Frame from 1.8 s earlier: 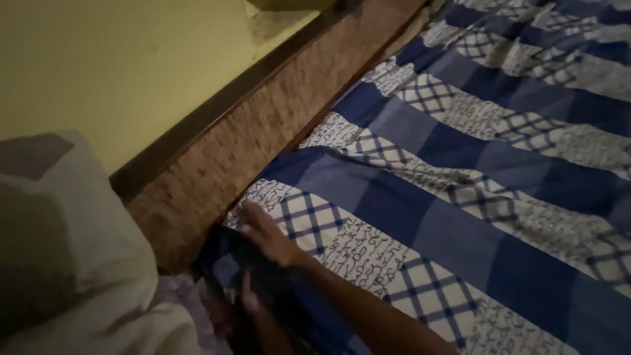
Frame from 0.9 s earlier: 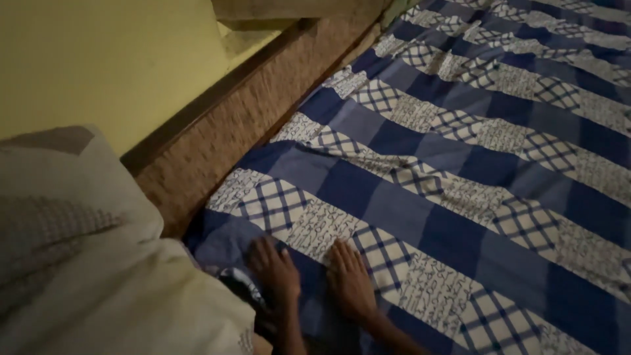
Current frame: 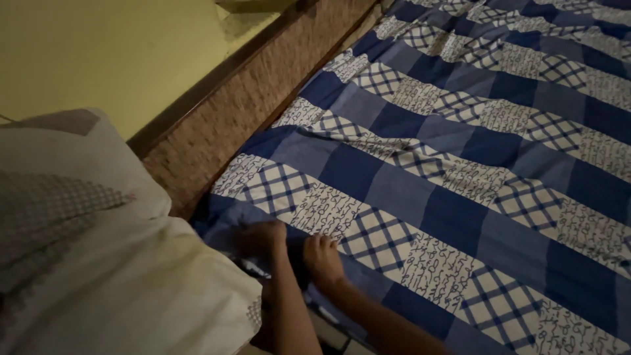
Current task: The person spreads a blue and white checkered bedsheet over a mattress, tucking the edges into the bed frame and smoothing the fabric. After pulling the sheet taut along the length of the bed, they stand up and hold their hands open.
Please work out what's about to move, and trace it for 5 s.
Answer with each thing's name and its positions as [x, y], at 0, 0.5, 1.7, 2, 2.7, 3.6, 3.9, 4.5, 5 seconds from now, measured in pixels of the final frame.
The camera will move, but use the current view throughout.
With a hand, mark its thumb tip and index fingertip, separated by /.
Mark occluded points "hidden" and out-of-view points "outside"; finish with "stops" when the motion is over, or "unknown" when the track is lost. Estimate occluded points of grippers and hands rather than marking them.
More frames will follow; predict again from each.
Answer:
blue and white checkered bedsheet: [444, 168] [443, 168] [450, 172] [451, 172] [465, 177] [466, 183] [493, 194] [505, 205] [502, 205]
left hand: [262, 205]/[242, 209] [264, 188]/[242, 184] [240, 205]/[215, 221] [249, 211]/[230, 223] [265, 219]/[232, 222] [370, 242]/[346, 221] [408, 277]/[394, 242] [409, 316]/[440, 269] [422, 281]/[430, 271]
right hand: [313, 252]/[315, 241] [313, 261]/[311, 249] [320, 280]/[305, 254] [325, 282]/[311, 250] [339, 250]/[342, 220] [372, 263]/[378, 237] [420, 310]/[418, 277] [449, 328]/[444, 287] [459, 298]/[452, 273]

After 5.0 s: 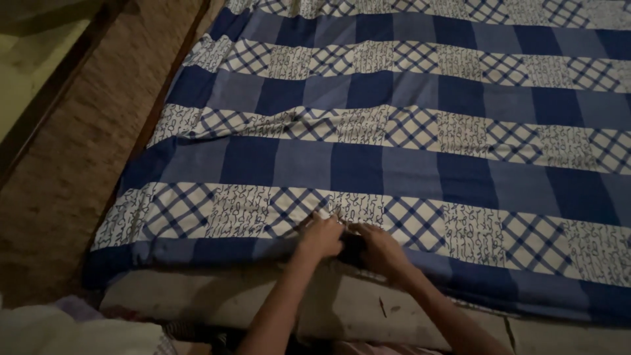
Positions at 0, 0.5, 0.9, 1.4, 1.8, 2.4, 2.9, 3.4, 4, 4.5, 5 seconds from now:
blue and white checkered bedsheet: [375, 148] [381, 138] [383, 138] [394, 145] [404, 139] [404, 110] [384, 113] [373, 141] [388, 127] stops
left hand: [335, 244]/[340, 230] [340, 230]/[337, 227] [343, 259]/[342, 229] [338, 269]/[329, 220] [371, 229]/[361, 205] [329, 192]/[312, 174] [324, 198]/[301, 176] [328, 205]/[309, 177] [334, 196]/[328, 154] [340, 194]/[328, 152] [341, 198]/[326, 161]
right hand: [361, 248]/[351, 228] [384, 274]/[384, 266] [388, 270]/[381, 261] [409, 262]/[406, 239] [403, 252]/[412, 224] [456, 212]/[481, 204] [360, 174]/[377, 150] [361, 180]/[374, 154] [364, 181]/[376, 153] [366, 180]/[378, 153] [367, 179]/[381, 149]

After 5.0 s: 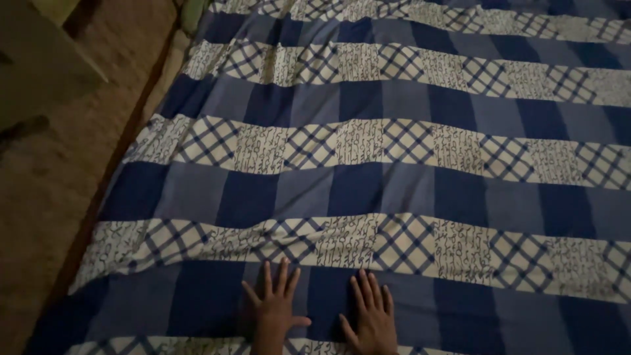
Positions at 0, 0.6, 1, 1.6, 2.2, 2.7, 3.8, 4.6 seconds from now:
blue and white checkered bedsheet: [365, 177] [365, 177] [365, 177] [365, 177] [365, 177] [365, 177] [405, 169] [401, 170]
wooden panelled window shutter: [39, 71] [39, 71] [39, 71] [39, 71] [39, 71] [39, 71] outside outside
left hand: [311, 329]/[295, 271] [266, 290]/[261, 260] [251, 269]/[247, 231] [254, 260]/[234, 220] [248, 268]/[233, 227] [277, 266]/[258, 221] [192, 207]/[196, 169] [188, 169]/[187, 164]
right hand: [341, 314]/[357, 276] [343, 276]/[354, 248] [352, 244]/[365, 222] [352, 194]/[357, 166] [345, 168]/[361, 153] [316, 167]/[331, 157] [86, 130]/[28, 59] [274, 199]/[278, 198]

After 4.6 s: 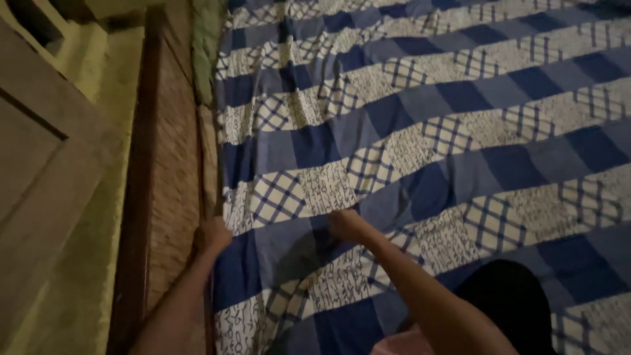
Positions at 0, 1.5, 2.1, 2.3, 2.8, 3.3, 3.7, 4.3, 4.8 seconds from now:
blue and white checkered bedsheet: [414, 158] [403, 148] [386, 151] [376, 151] [375, 154] [359, 158] [359, 160] [340, 163] [335, 166]
left hand: [229, 227]/[225, 223] [212, 198]/[214, 182] [223, 220]/[204, 195] [229, 268]/[198, 252] [233, 269]/[205, 264] [219, 254]/[215, 262] [214, 251]/[219, 256] [209, 272]/[213, 247] [237, 272]/[214, 271]
right hand: [330, 224]/[330, 222] [314, 237]/[318, 208] [275, 264]/[253, 230] [270, 251]/[256, 233] [260, 255]/[237, 263] [237, 259]/[226, 242] [231, 254]/[245, 246] [246, 251]/[254, 239] [248, 247]/[246, 249]

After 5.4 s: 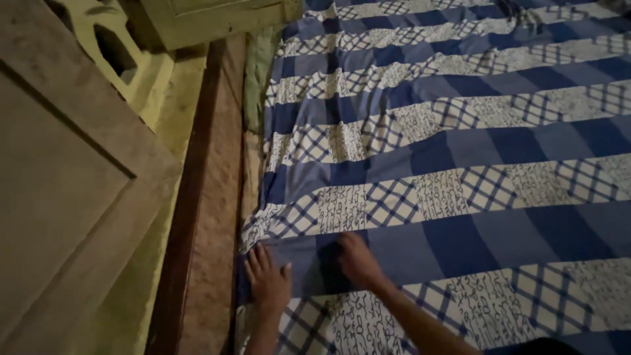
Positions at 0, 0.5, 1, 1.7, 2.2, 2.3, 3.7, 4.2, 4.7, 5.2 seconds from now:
blue and white checkered bedsheet: [434, 173] [431, 142] [431, 142] [431, 142] [431, 142] [431, 142] [363, 119] [333, 116] [295, 120] [326, 126]
left hand: [288, 264]/[267, 246] [343, 264]/[313, 225] [344, 270]/[313, 224] [341, 279]/[313, 222] [317, 261]/[310, 222] [331, 258]/[308, 219] [325, 221]/[310, 201] [304, 207]/[296, 195] [297, 207]/[279, 188] [293, 215]/[269, 198]
right hand: [343, 257]/[339, 237] [362, 263]/[356, 220] [365, 267]/[359, 227] [375, 229]/[374, 209] [390, 209]/[389, 193] [385, 211]/[381, 198] [349, 162]/[350, 157] [311, 145]/[311, 137] [273, 175]/[277, 172] [262, 156]/[263, 156]

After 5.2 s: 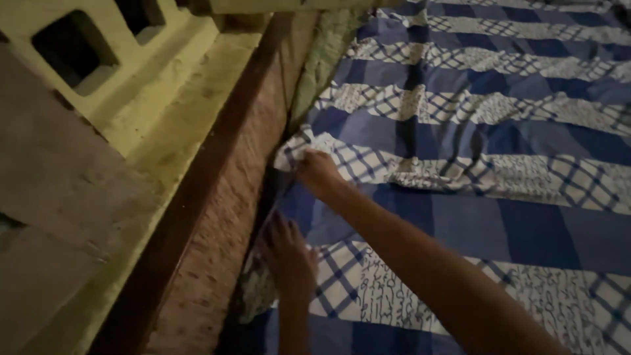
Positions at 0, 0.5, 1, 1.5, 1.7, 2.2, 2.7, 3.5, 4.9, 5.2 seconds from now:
blue and white checkered bedsheet: [458, 177] [455, 178] [427, 173] [394, 168] [400, 167] [411, 169] [413, 168] [417, 180] outside outside
left hand: [316, 250]/[292, 223] [302, 238]/[280, 211] [297, 235]/[272, 207] [274, 228]/[263, 215] [285, 249]/[255, 210] [276, 242]/[264, 231] [298, 252]/[279, 228] [285, 228]/[276, 210] [531, 332]/[518, 309] [547, 345]/[531, 316]
right hand: [293, 167]/[294, 167] [302, 140]/[301, 162] [292, 145]/[289, 148] [291, 138]/[281, 147] [280, 158]/[274, 163] [305, 189]/[272, 173] [300, 174]/[284, 169] [285, 237]/[284, 201] outside outside

